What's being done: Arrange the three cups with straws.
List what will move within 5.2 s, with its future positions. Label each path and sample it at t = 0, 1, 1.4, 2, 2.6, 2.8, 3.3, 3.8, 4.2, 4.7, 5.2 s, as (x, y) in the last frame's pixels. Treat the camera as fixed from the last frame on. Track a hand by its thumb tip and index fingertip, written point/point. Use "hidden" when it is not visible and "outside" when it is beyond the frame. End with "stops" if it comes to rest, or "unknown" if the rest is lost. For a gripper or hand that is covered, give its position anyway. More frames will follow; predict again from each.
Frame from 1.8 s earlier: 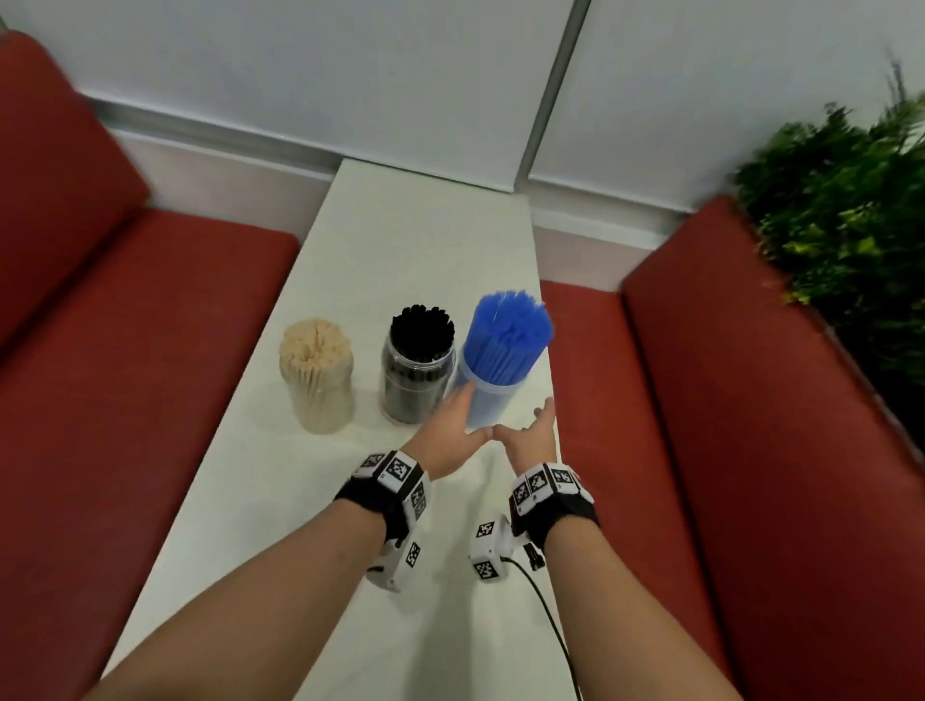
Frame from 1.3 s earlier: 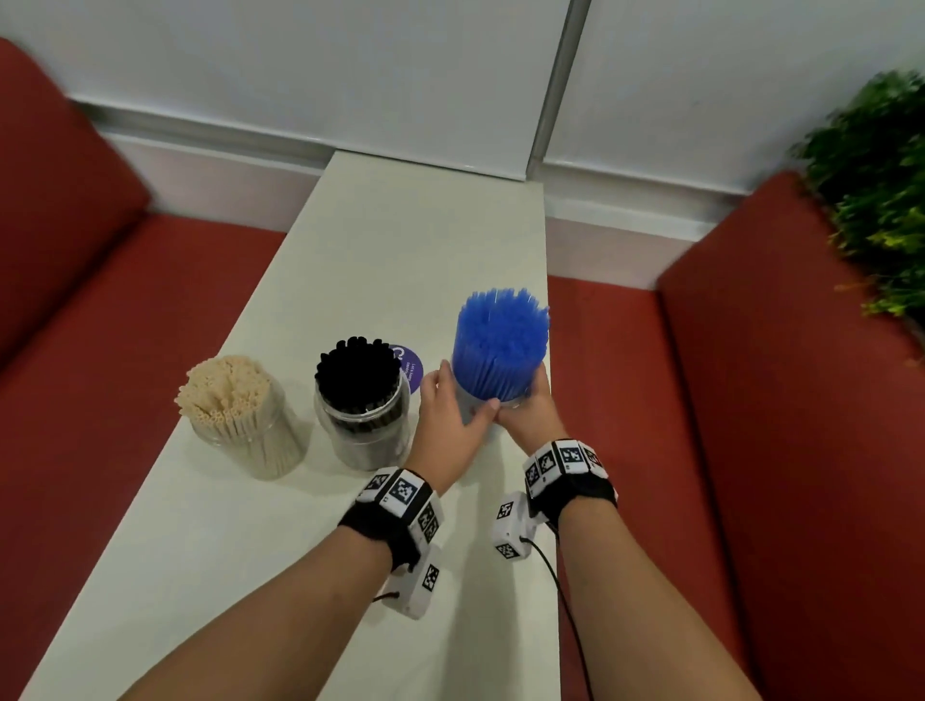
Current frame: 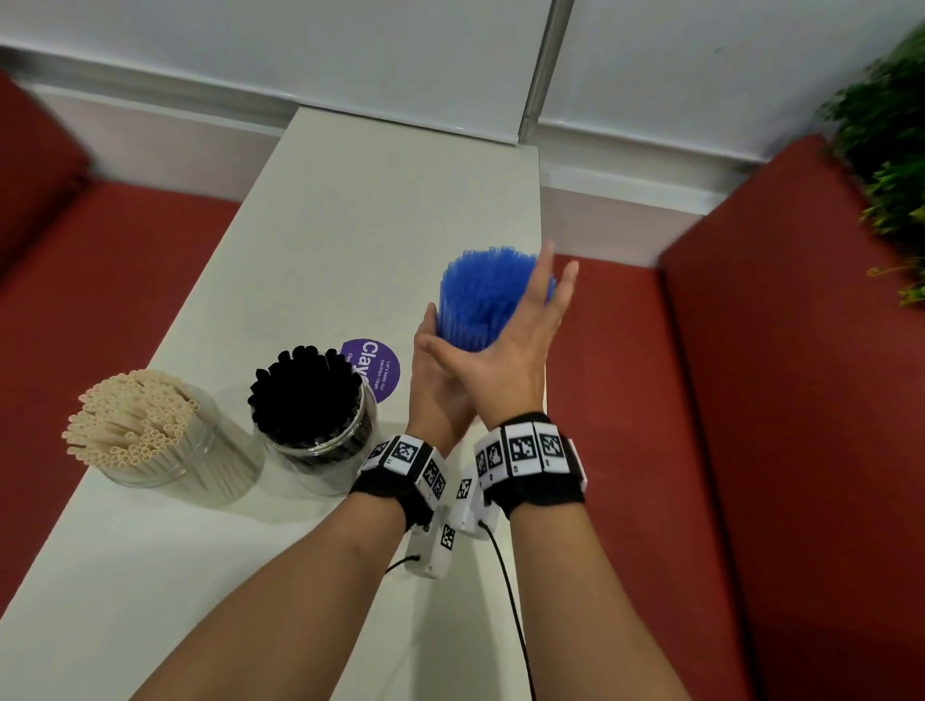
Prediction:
clear jar of black straws: (317, 418) (317, 418) (317, 418) (317, 418) (317, 418) (295, 406) (319, 384) (355, 337) (351, 327) (383, 354) (393, 342)
left hand: (476, 337)/(473, 306) (501, 334)/(458, 302) (512, 383)/(452, 313) (503, 387)/(452, 327) (331, 521)/(279, 495) (318, 488)/(200, 415) (311, 383)/(322, 371) (383, 351)/(337, 297) (375, 348)/(334, 292) (354, 357)/(337, 310) (348, 333)/(354, 318)
right hand: (419, 339)/(551, 250) (423, 246)/(443, 218) (506, 387)/(509, 323) (504, 398)/(508, 357) (331, 443)/(354, 388) (224, 420)/(287, 325) (259, 359)/(285, 345) (273, 270)/(315, 218) (296, 275)/(305, 272) (386, 417)/(415, 377) (388, 391)/(418, 359)

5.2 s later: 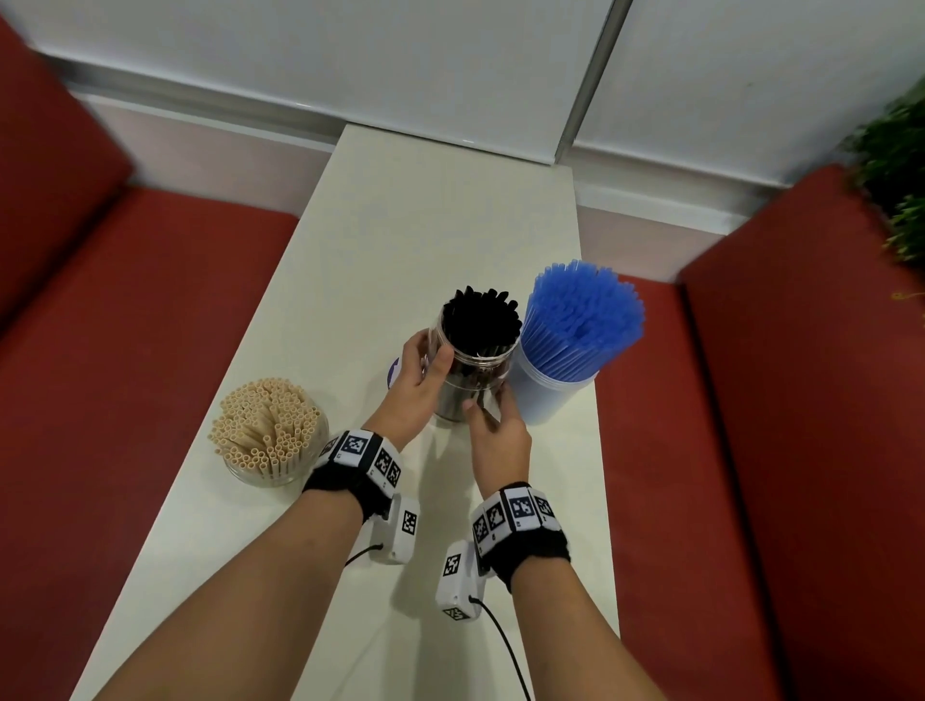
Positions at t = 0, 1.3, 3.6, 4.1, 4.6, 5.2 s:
clear jar of beige straws: (270, 432) (280, 430) (303, 417) (294, 413) (328, 414) (347, 404)
left hand: (447, 347)/(437, 331) (271, 531)/(205, 422) (310, 473)/(279, 389) (307, 459)/(297, 400) (312, 480)/(284, 379) (310, 463)/(301, 390)
right hand: (472, 399)/(496, 370) (204, 496)/(330, 398) (255, 420)/(284, 355) (224, 400)/(233, 396) (319, 457)/(339, 403) (309, 463)/(355, 411)

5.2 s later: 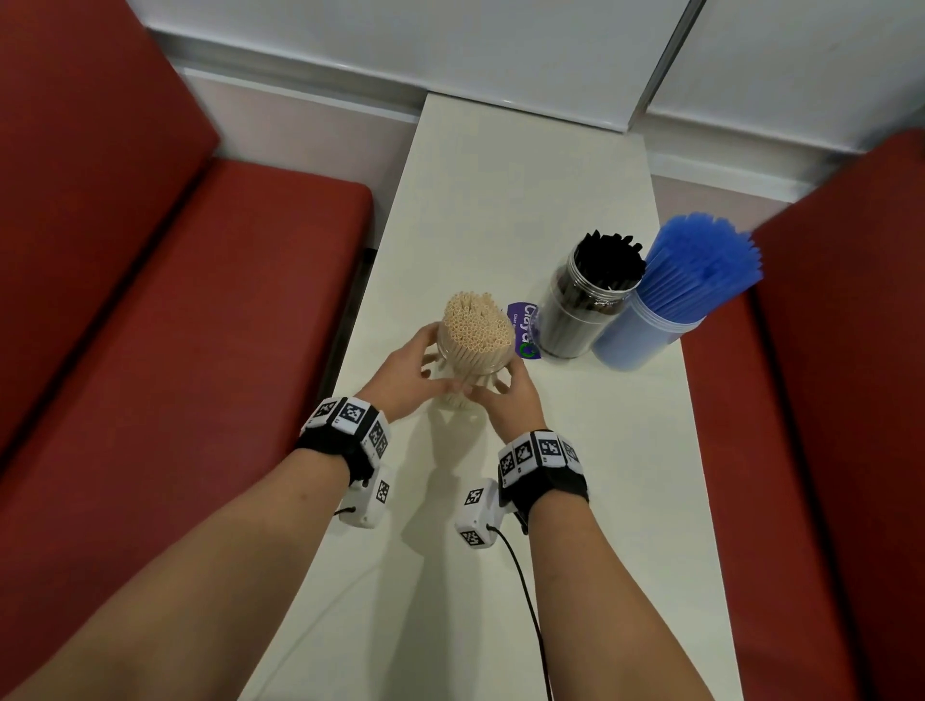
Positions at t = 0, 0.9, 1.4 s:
clear jar of beige straws: (471, 345) (512, 292) (513, 291)
left hand: (463, 386)/(450, 326) (498, 326)/(481, 279) (501, 324)/(484, 279)
right hand: (461, 387)/(493, 346) (512, 338)/(524, 321) (515, 337)/(521, 329)

